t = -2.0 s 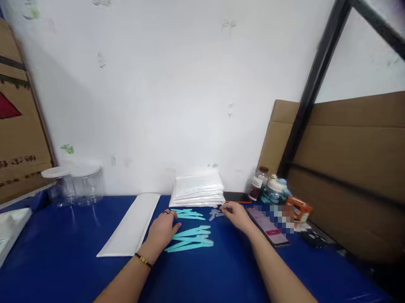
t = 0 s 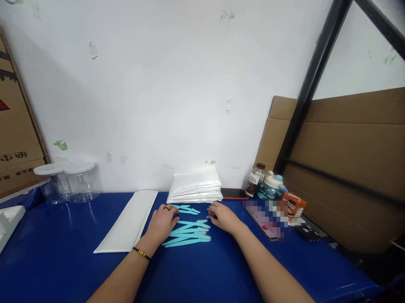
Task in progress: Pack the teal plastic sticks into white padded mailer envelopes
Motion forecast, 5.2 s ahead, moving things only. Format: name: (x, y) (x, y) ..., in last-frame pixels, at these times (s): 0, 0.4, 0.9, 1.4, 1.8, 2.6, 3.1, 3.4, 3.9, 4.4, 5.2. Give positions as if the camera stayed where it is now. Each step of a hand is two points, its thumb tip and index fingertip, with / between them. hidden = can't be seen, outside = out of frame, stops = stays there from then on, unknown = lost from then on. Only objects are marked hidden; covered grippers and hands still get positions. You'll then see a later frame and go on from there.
bunch of teal plastic sticks: (189, 235) (189, 235) (189, 235) (189, 235) (189, 235) (189, 235) (189, 235) (189, 235) (189, 235) (189, 235) (198, 231)
teal plastic stick: hidden (187, 220) (190, 212) (193, 223) hidden hidden hidden hidden hidden hidden hidden
teal plastic stick: hidden hidden hidden hidden (179, 211) (188, 215) (191, 221) hidden hidden hidden hidden
teal plastic stick: hidden hidden hidden (190, 207) (190, 207) (190, 207) (190, 207) (184, 209) (189, 215) (189, 216) hidden
small clear plastic cap: hidden hidden (205, 207) (200, 222) (204, 224) hidden hidden hidden hidden hidden hidden
small clear plastic cap: hidden hidden hidden hidden hidden hidden (212, 205) (210, 208) (206, 213) (207, 214) hidden
left hand: (178, 217)/(180, 213) (179, 219)/(179, 220) (179, 213)/(179, 217) (185, 224)/(184, 226) (172, 216)/(170, 217) (177, 216)/(177, 219) (179, 215)/(181, 213) (175, 214)/(177, 213) (173, 216)/(174, 219) (173, 216)/(174, 219) (188, 241)/(190, 233)
right hand: (212, 217)/(210, 218) (218, 218)/(213, 218) (208, 207)/(211, 207) (202, 222)/(203, 221) (219, 209)/(214, 207) (204, 214)/(203, 217) (216, 206)/(211, 205) (214, 209)/(211, 210) (210, 212)/(207, 214) (212, 213)/(209, 216) (213, 204)/(211, 203)

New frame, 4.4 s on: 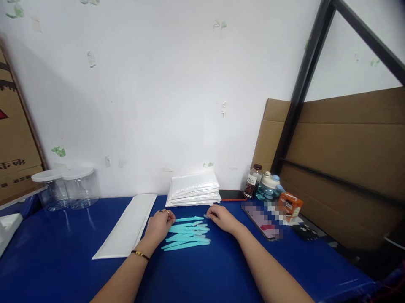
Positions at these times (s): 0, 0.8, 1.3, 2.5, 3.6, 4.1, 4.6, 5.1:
white padded mailer: (127, 226) (127, 226) (127, 226) (165, 227) (188, 231) (185, 230) (169, 237) (193, 207)
bunch of teal plastic sticks: (187, 237) (196, 233) (208, 211) (195, 183) (196, 178) hidden hidden hidden
left hand: (172, 220)/(173, 222) (187, 243)/(189, 236) unknown
right hand: (211, 215)/(208, 218) (211, 206)/(209, 205) (197, 213)/(192, 208) (189, 199)/(191, 195) (180, 186)/(178, 184) (211, 180)/(197, 176) (202, 200)/(201, 207) (216, 193)/(214, 200)

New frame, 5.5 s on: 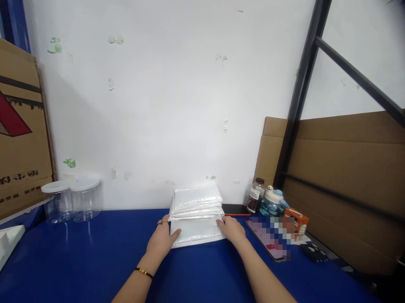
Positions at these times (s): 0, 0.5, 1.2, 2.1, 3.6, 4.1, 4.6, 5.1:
white padded mailer: (197, 231) (201, 232) (198, 234) (208, 237) hidden hidden hidden hidden
white padded mailer: (197, 196) (197, 196) (194, 195) (200, 231) (159, 211) (161, 212) (186, 212) (193, 223)
white padded mailer: hidden hidden hidden (193, 201) (198, 198) (191, 190) (197, 192) (204, 194)
left hand: (178, 228)/(170, 217) (188, 243)/(193, 231) (189, 232)/(184, 222) (151, 290)/(195, 225) (165, 217)/(167, 203) (166, 219)/(168, 205) (175, 242)/(176, 207) (173, 235)/(190, 209)
right hand: (218, 220)/(222, 228) (219, 225)/(224, 230) (212, 190)/(212, 191) (224, 212)/(234, 213) (216, 188)/(218, 184) (209, 182)/(213, 181) (213, 187)/(210, 184) (215, 215)/(214, 211)

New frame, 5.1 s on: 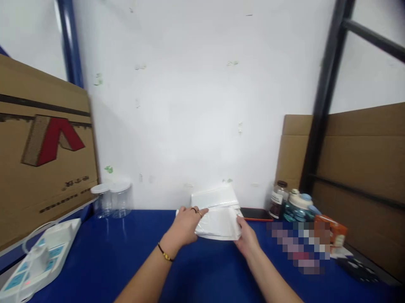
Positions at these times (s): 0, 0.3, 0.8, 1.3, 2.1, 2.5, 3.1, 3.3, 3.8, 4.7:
white padded mailer: (212, 224) (217, 217) (216, 210) (209, 235) (205, 249) (203, 248) (167, 242) (164, 223) (163, 224) (155, 231)
bunch of teal plastic sticks: hidden hidden (240, 234) (242, 250) (232, 254) (233, 255) (234, 250) (223, 252) (227, 258) (234, 258)
left hand: (194, 233)/(209, 210) (206, 214)/(218, 205) (210, 206)/(217, 201) (194, 243)/(206, 224) (200, 266)/(208, 236) (199, 266)/(205, 238) (149, 254)/(166, 228) (154, 237)/(163, 212) (155, 233)/(162, 213) (217, 230)/(217, 233)
right hand: (235, 217)/(233, 214) (234, 218)/(225, 214) (233, 218)/(228, 223) (231, 230)/(232, 235) (227, 264)/(227, 253) (231, 265)/(228, 256) (249, 262)/(246, 257) (235, 265)/(232, 251) (239, 251)/(232, 236) (233, 226)/(231, 225)

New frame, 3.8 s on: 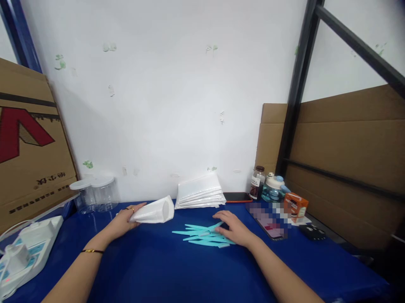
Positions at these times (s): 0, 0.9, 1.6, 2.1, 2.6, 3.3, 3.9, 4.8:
white padded mailer: (149, 214) (141, 221) stops
bunch of teal plastic sticks: (205, 236) (213, 232) stops
teal plastic stick: hidden hidden (202, 225) (198, 216) (202, 215) hidden hidden hidden
teal plastic stick: hidden hidden hidden hidden hidden hidden (203, 230) (199, 221)
left hand: (140, 223)/(147, 204) (199, 214)/(200, 217) (199, 218)/(198, 218) (195, 217)/(194, 215) (193, 218)/(192, 221) (197, 222)/(194, 223) (200, 231)/(198, 231) (195, 224)/(192, 225)
right hand: (218, 230)/(213, 217) (214, 209)/(212, 209) (212, 226)/(214, 223) (216, 223)/(218, 219) (217, 220)/(219, 220) (209, 221)/(211, 222) (210, 234)/(214, 230) (219, 223)/(222, 221)

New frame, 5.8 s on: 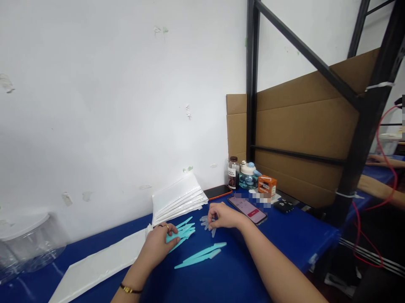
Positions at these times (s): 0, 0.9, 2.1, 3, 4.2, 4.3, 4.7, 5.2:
teal plastic stick: (199, 259) (181, 239) hidden hidden hidden hidden hidden hidden
teal plastic stick: (205, 251) (205, 251) (187, 259) (190, 257) stops
teal plastic stick: hidden hidden hidden (183, 240) (191, 249) stops
small clear plastic cap: hidden hidden (213, 232) (207, 228) (210, 238) (206, 240) (203, 244) (200, 247)
left hand: (178, 239)/(177, 234) (175, 239)/(172, 240) (173, 262)/(177, 265) (180, 251)/(181, 244) (178, 251)/(179, 255) (178, 251)/(180, 256) (178, 250)/(179, 254) (179, 253)/(183, 257)
right hand: (209, 231)/(211, 225) (214, 226)/(213, 222) (219, 236)/(213, 231) (212, 230)/(208, 231) (213, 240)/(212, 240) (210, 242)/(209, 243) (207, 246)/(208, 244) (204, 250)/(205, 248)

